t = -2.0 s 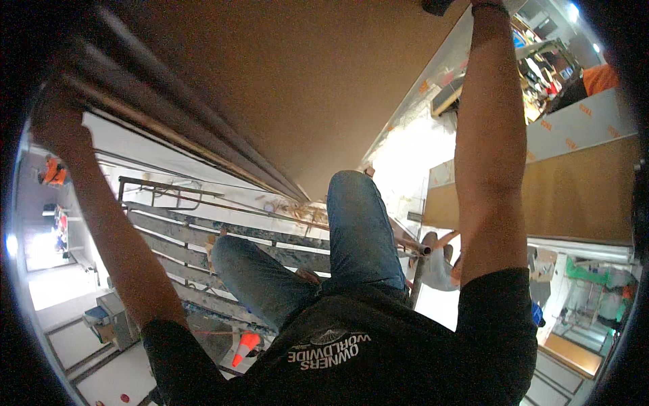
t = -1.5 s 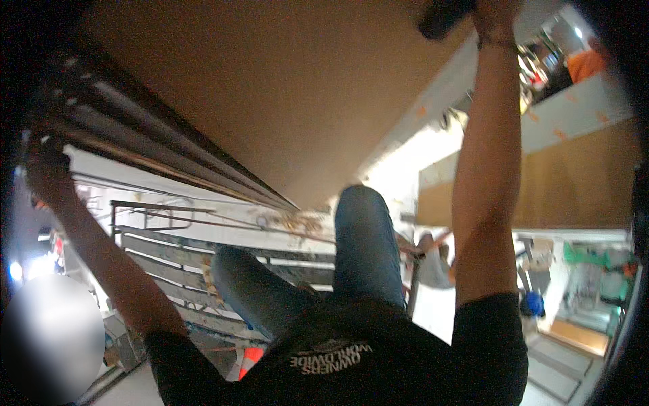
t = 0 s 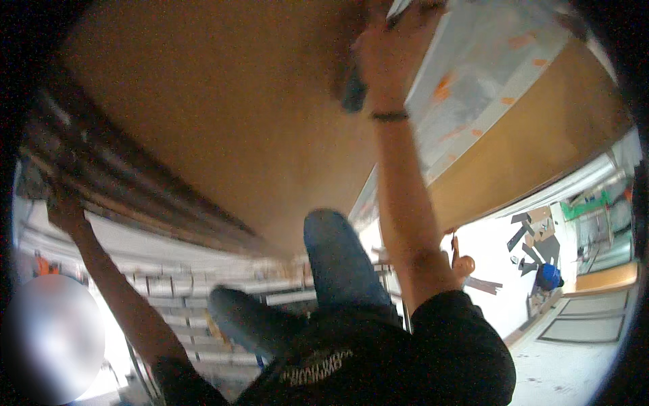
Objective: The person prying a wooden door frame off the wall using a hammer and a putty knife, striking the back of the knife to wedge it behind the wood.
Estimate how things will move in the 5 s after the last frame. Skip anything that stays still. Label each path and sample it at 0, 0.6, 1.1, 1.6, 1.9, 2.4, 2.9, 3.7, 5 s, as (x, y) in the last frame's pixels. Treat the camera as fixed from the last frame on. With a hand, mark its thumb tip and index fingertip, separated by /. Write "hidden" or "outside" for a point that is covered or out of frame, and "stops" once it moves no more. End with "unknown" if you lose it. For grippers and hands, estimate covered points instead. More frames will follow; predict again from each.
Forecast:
claw hammer with black grip: (380, 41) (411, 50) (439, 95) (317, 267) (320, 266) (283, 219) (222, 111) (166, 41) hidden
putty knife with yellow and black handle: (37, 185) (34, 190) (45, 197) hidden hidden hidden hidden hidden hidden
brown wooden door: (259, 122) (200, 185) (87, 63) stops
left hand: (62, 190)/(55, 184) (58, 184)/(51, 182) (54, 184)/(50, 204) unknown
right hand: outside (394, 5)/(431, 9) (418, 68)/(406, 62) (311, 270)/(309, 272) (314, 276)/(313, 276) (287, 242)/(278, 226) (209, 148)/(215, 103) (154, 49)/(168, 23) unknown

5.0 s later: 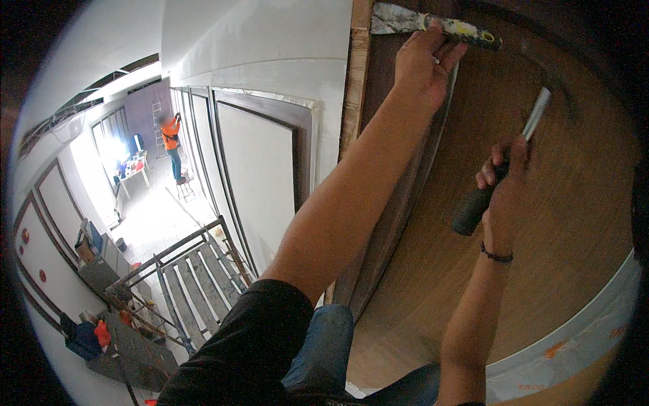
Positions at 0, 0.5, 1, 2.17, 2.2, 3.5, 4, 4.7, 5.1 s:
claw hammer with black grip: (519, 147) (510, 139) (529, 161) (532, 170) (515, 155) (526, 175) (524, 163) (525, 169) (508, 147)
right hand: (519, 142)/(507, 140) (524, 146)/(517, 143) (525, 154)/(523, 136) (525, 153)/(513, 159) (521, 149)/(509, 156) (520, 148)/(503, 158) (518, 149)/(503, 156) (518, 148)/(500, 158) (509, 142)/(495, 159)

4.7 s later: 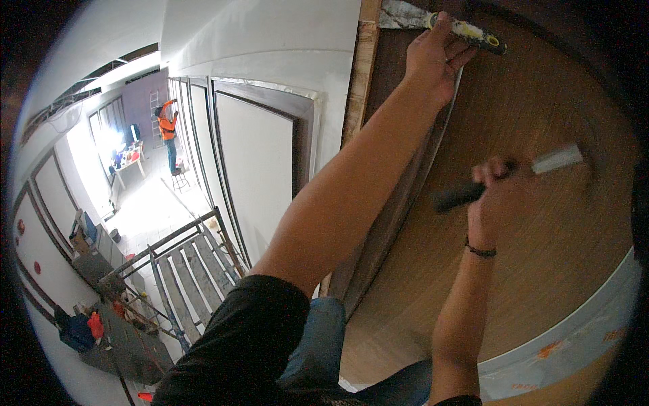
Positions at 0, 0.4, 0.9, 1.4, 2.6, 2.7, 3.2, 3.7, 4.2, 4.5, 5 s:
claw hammer with black grip: (527, 168) (512, 146) (504, 142) (524, 177) (526, 175) (488, 150) (521, 179) (432, 162) (423, 164) (425, 166) (431, 174)
putty knife with yellow and black handle: (442, 23) (439, 23) (439, 24) (441, 25) (440, 27) (439, 25) (442, 29) (441, 21) (411, 33) (400, 60) (404, 78)
left hand: (440, 18)/(455, 26) (438, 17)/(453, 25) (434, 18)/(450, 23) (429, 20)/(446, 24) (432, 20)/(448, 22) (428, 21)/(444, 23) (426, 17)/(436, 18) (422, 2)/(444, 8) (402, 19)/(416, 28) (393, 40)/(412, 56) (397, 59)/(416, 75)
right hand: (522, 148)/(503, 157) (514, 141)/(499, 157) (517, 148)/(500, 158) (503, 156)/(492, 145) (500, 151)/(486, 160) (488, 148)/(475, 158) (509, 153)/(493, 166) (413, 153)/(407, 162) (412, 153)/(405, 164) (412, 156)/(404, 171) (418, 166)/(406, 185)

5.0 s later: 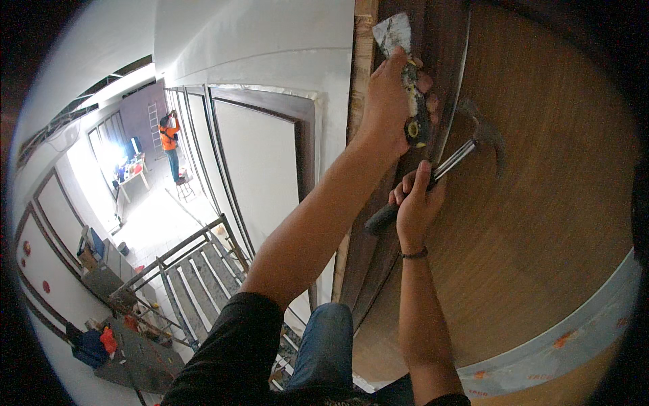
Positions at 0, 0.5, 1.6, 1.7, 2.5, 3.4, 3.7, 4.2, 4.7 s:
claw hammer with black grip: (441, 171) (447, 191) (427, 184) (430, 195) (397, 176) (424, 188) (413, 188) (413, 189) (533, 157)
putty knife with yellow and black handle: (408, 73) (404, 71) (406, 57) (405, 55) (411, 56) (402, 31) (392, 26) (438, 23) (438, 19)
left hand: (399, 54)/(420, 68) (396, 54)/(413, 66) (390, 37)/(411, 48) (388, 37)/(410, 48) (407, 49)/(425, 62) (406, 27)/(427, 35) (381, 16)/(405, 26) (426, 3)/(451, 12) (429, 4)/(458, 13)
right hand: (427, 162)/(416, 183) (442, 184)/(419, 195) (422, 178)/(404, 197) (420, 183)/(402, 200) (410, 172)/(387, 174) (414, 174)/(399, 183) (405, 174)/(405, 177) (406, 180)/(391, 191) (534, 149)/(508, 154)

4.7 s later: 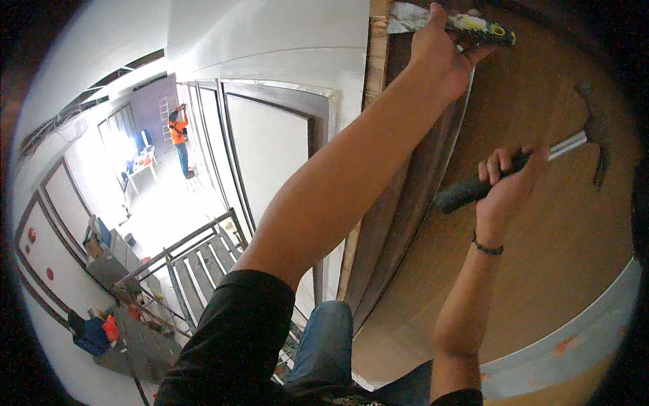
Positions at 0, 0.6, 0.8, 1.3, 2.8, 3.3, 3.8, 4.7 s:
claw hammer with black grip: (537, 158) (512, 155) (500, 152) (453, 138) (471, 187) (516, 181) (516, 179) (529, 184)
putty knife with yellow and black handle: (448, 22) (450, 26) (441, 22) (318, 16) (441, 20) (436, 22) (438, 21) (440, 7)
left hand: (440, 8)/(467, 17) (441, 8)/(462, 15) (429, 0)/(451, 3) outside (440, 17)/(444, 14) (443, 23)/(444, 18) (440, 17)/(446, 19) outside/(448, 3)
right hand: (538, 151)/(513, 155) (537, 146)/(514, 157) (495, 138)/(478, 157) (441, 132)/(426, 152) (460, 184)/(436, 204) (513, 175)/(488, 193) (510, 175)/(488, 195) (506, 181)/(495, 212)

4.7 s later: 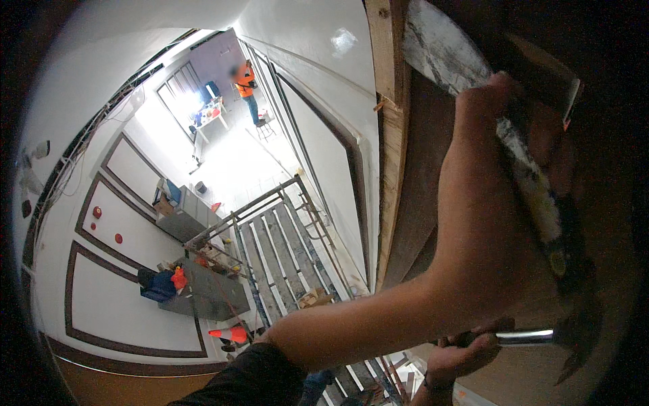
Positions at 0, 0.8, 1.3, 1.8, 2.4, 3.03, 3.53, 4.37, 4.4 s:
claw hammer with black grip: (512, 338) (513, 316) (508, 340) (498, 328) (493, 318) (482, 316) (467, 285) (415, 320) (403, 330)
putty knife with yellow and black handle: (502, 122) (515, 109) (507, 101) (487, 105) (482, 108) (475, 98) (475, 90) (436, 118) (431, 116)
left hand: (486, 80)/(523, 107) (493, 70)/(523, 93) (524, 99)/(550, 131) (526, 103)/(553, 136) (526, 88)/(555, 137) (511, 72)/(549, 118) (520, 75)/(551, 124) (477, 78)/(480, 131) (467, 73)/(467, 121)
right hand: (480, 336)/(474, 334) (500, 313)/(477, 308) (507, 328)/(485, 316) (495, 325)/(470, 314) (485, 304)/(458, 295) (471, 300)/(443, 300) (458, 272)/(435, 287) (402, 315)/(392, 332) (395, 321)/(386, 337)

